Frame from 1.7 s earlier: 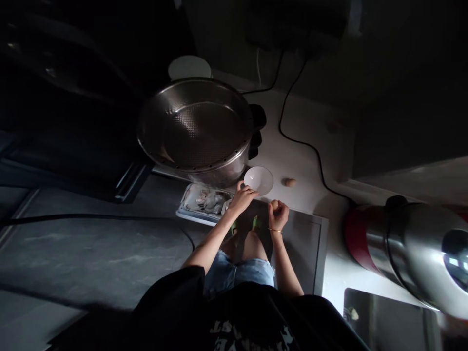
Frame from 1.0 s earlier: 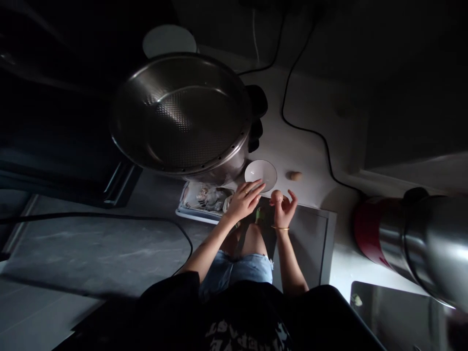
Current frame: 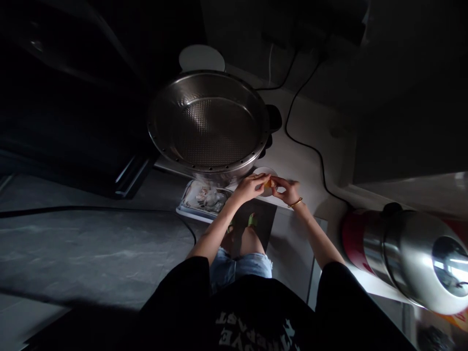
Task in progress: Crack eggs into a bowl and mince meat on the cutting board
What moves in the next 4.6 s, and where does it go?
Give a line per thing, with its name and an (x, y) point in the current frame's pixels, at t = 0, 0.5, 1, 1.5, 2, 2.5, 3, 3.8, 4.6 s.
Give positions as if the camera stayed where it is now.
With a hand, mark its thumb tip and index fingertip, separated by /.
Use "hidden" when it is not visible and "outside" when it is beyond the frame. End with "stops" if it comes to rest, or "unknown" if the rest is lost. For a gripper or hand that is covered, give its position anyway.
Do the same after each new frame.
brown egg: (269, 182) (270, 178) (255, 184) (202, 197) stops
brown egg: (293, 184) (293, 184) (293, 184) (293, 184) (295, 187) (280, 209) (280, 193) (272, 183) (277, 177)
left hand: (264, 184)/(272, 175) (260, 188)/(268, 176) (245, 196)/(245, 182) (226, 210)/(226, 203) (246, 199)/(249, 195) (250, 200)/(256, 195) (276, 195)/(284, 185) (268, 186)/(277, 175) (266, 181)/(279, 169)
right hand: (273, 188)/(270, 178) (272, 188)/(268, 180) (253, 196)/(249, 187) (264, 196)/(262, 186) (290, 188)/(295, 182) (274, 208)/(281, 204) (284, 190)/(280, 187) (269, 188)/(270, 176) (279, 184)/(276, 171)

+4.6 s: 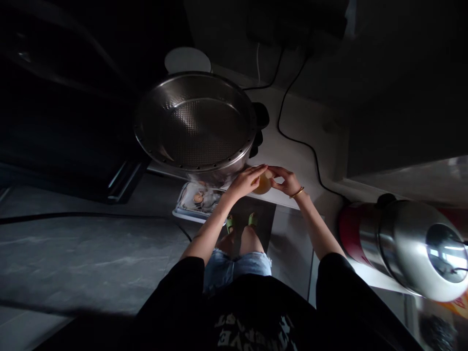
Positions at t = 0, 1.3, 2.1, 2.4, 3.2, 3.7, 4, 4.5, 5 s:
right hand: (271, 181)/(267, 168) (269, 188)/(275, 184) outside outside unknown

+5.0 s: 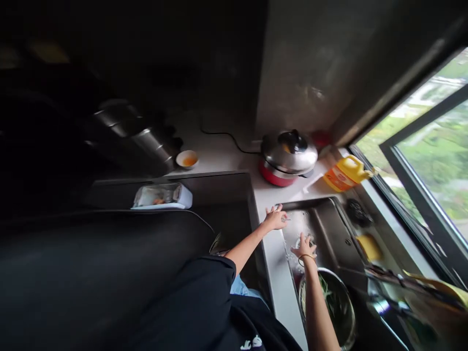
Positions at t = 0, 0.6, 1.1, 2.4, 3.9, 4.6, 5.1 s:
small white bowl: (187, 159) (192, 161) (196, 163) outside outside outside outside

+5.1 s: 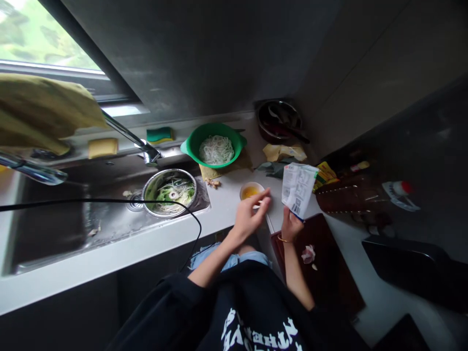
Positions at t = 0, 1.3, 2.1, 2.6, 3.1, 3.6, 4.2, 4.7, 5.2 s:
white salt packet: (298, 189) (273, 203) (271, 202) (274, 199) (274, 200) (274, 201) (294, 202) (316, 181) (315, 181)
left hand: (266, 198)/(269, 190) (231, 198)/(235, 195) (232, 198)/(236, 195) (231, 198)/(235, 196) (231, 198)/(235, 196) (234, 198)/(238, 197) (284, 200)/(284, 200) (282, 204)/(282, 205) (288, 237)/(295, 233)
right hand: (285, 208)/(285, 205) (279, 219)/(279, 217) (278, 217)/(279, 214) (279, 212)/(279, 210) (279, 214)/(279, 213) (278, 214)/(277, 214) (291, 214)/(294, 210) (311, 191)/(314, 191) (323, 292)/(331, 289)

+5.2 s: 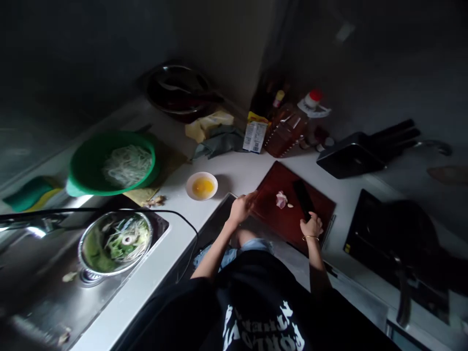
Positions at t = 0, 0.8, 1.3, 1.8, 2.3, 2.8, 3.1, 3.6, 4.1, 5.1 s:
black cleaver: (303, 199) (300, 205) (300, 208) (303, 208) (303, 207) (307, 212) (303, 214) (293, 213) (294, 208) (282, 189)
piece of raw meat: (281, 200) (282, 201) (282, 202) (290, 208) (285, 202) (291, 211) (291, 210) (290, 211) (291, 210) (286, 210)
right hand: (304, 220)/(309, 213) (310, 230)/(309, 235) (311, 230)/(311, 235) (313, 233)/(312, 236) (315, 231)/(312, 234) (317, 231)/(312, 234) (314, 233)/(311, 235) (311, 234)/(309, 232) (312, 229)/(310, 227) (340, 288)/(339, 278)

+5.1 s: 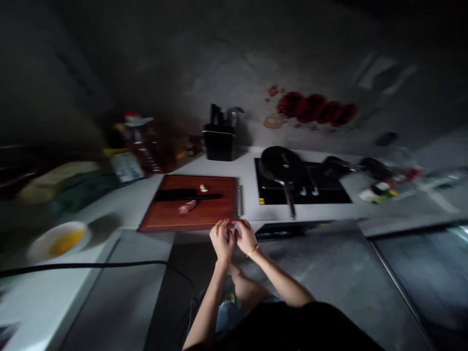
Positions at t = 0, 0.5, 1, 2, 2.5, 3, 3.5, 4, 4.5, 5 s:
black cleaver: (184, 195) (184, 195) (184, 195) (184, 195) (184, 195) (184, 195) (184, 195) (184, 195) (183, 195) (195, 192)
left hand: (228, 230)/(229, 221) (412, 269)/(422, 266) outside outside outside outside (388, 265)/(384, 258) outside (161, 236)/(164, 231) (187, 208)/(189, 206)
right hand: (239, 230)/(233, 223) (456, 307)/(445, 296) outside outside outside (454, 238)/(451, 240) (365, 241)/(360, 245) (244, 234)/(234, 231) (208, 200)/(202, 195) (202, 196)/(206, 198)

